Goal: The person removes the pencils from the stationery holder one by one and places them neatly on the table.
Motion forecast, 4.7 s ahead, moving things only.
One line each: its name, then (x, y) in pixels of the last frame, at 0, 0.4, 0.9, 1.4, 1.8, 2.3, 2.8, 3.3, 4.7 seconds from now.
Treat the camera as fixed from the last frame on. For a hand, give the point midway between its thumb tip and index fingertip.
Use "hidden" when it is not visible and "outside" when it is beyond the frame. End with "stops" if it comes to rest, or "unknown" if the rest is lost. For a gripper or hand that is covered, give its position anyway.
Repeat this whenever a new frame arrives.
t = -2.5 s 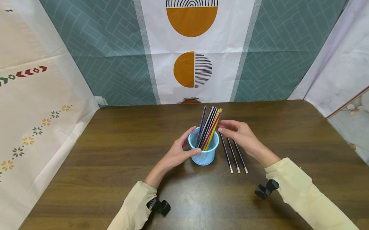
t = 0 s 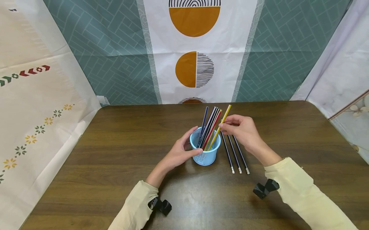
yellow pencil: (219, 129) (220, 126) (224, 118) (227, 111) (231, 124) (233, 132) (237, 137) (243, 140) (246, 147)
right hand: (220, 124) (220, 120) (225, 110) (226, 103) (226, 114) (227, 120) (231, 126) (237, 128) (239, 136)

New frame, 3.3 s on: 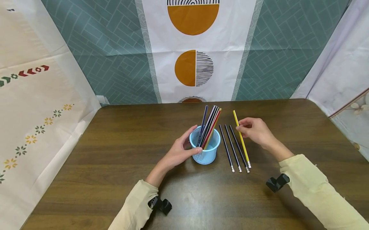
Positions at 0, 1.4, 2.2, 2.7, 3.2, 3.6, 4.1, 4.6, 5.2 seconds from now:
yellow pencil: (242, 139) (245, 146) (244, 148) (245, 151) stops
yellow pencil: (211, 135) (211, 135) (211, 135) (211, 135) (211, 135) (211, 135) (211, 134) (214, 131) (218, 128)
right hand: (236, 127) (239, 135) (238, 135) (241, 131) (229, 126) (219, 125) (213, 124) (216, 125) (220, 122)

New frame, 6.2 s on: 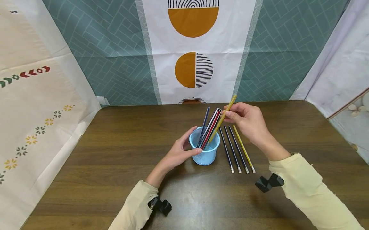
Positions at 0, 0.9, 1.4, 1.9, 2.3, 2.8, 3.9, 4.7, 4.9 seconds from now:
yellow pencil: (222, 119) (232, 110) (233, 118) (239, 128) (242, 132) (244, 137) (250, 148) stops
right hand: (224, 113) (232, 102) (231, 107) (234, 113) (236, 117) (239, 121) (244, 133) stops

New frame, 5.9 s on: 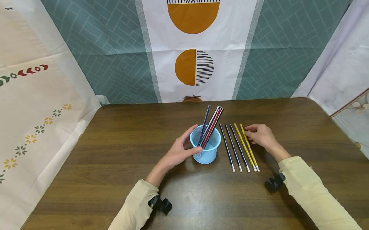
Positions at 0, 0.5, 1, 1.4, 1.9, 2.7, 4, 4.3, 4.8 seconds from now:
black striped pencil: (213, 129) (213, 129) (213, 129) (213, 129) (213, 129) (217, 128) (234, 109) (239, 106) (244, 113)
right hand: (244, 131) (241, 126) (229, 124) (220, 121) (216, 121) (222, 119) (238, 98) (242, 94) (244, 95)

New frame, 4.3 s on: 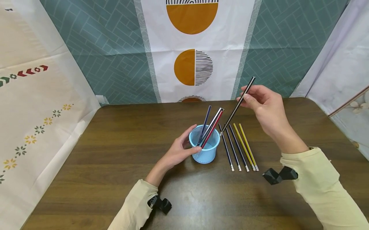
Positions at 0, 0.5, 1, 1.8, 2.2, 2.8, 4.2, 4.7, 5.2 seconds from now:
black striped pencil: (238, 106) (243, 113) (246, 124) (252, 139) (254, 143) (254, 146) (252, 146) (252, 147) (253, 153)
right hand: (241, 93) (243, 95) (242, 105) (245, 120) (247, 125) (248, 130) (247, 131) (247, 130) (247, 127)

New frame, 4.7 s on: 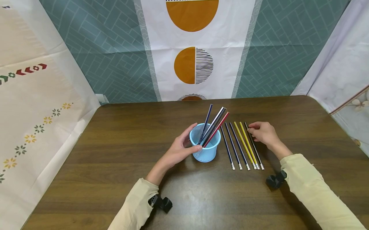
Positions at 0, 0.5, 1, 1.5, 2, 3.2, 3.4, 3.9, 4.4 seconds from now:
red striped pencil: (216, 130) (216, 130) (216, 130) (216, 130) (216, 130) (220, 127) (222, 125) (225, 121) (236, 111)
right hand: (248, 129) (248, 125) (238, 124) (227, 126) (219, 128) (221, 123) (223, 121) (226, 114) (237, 101)

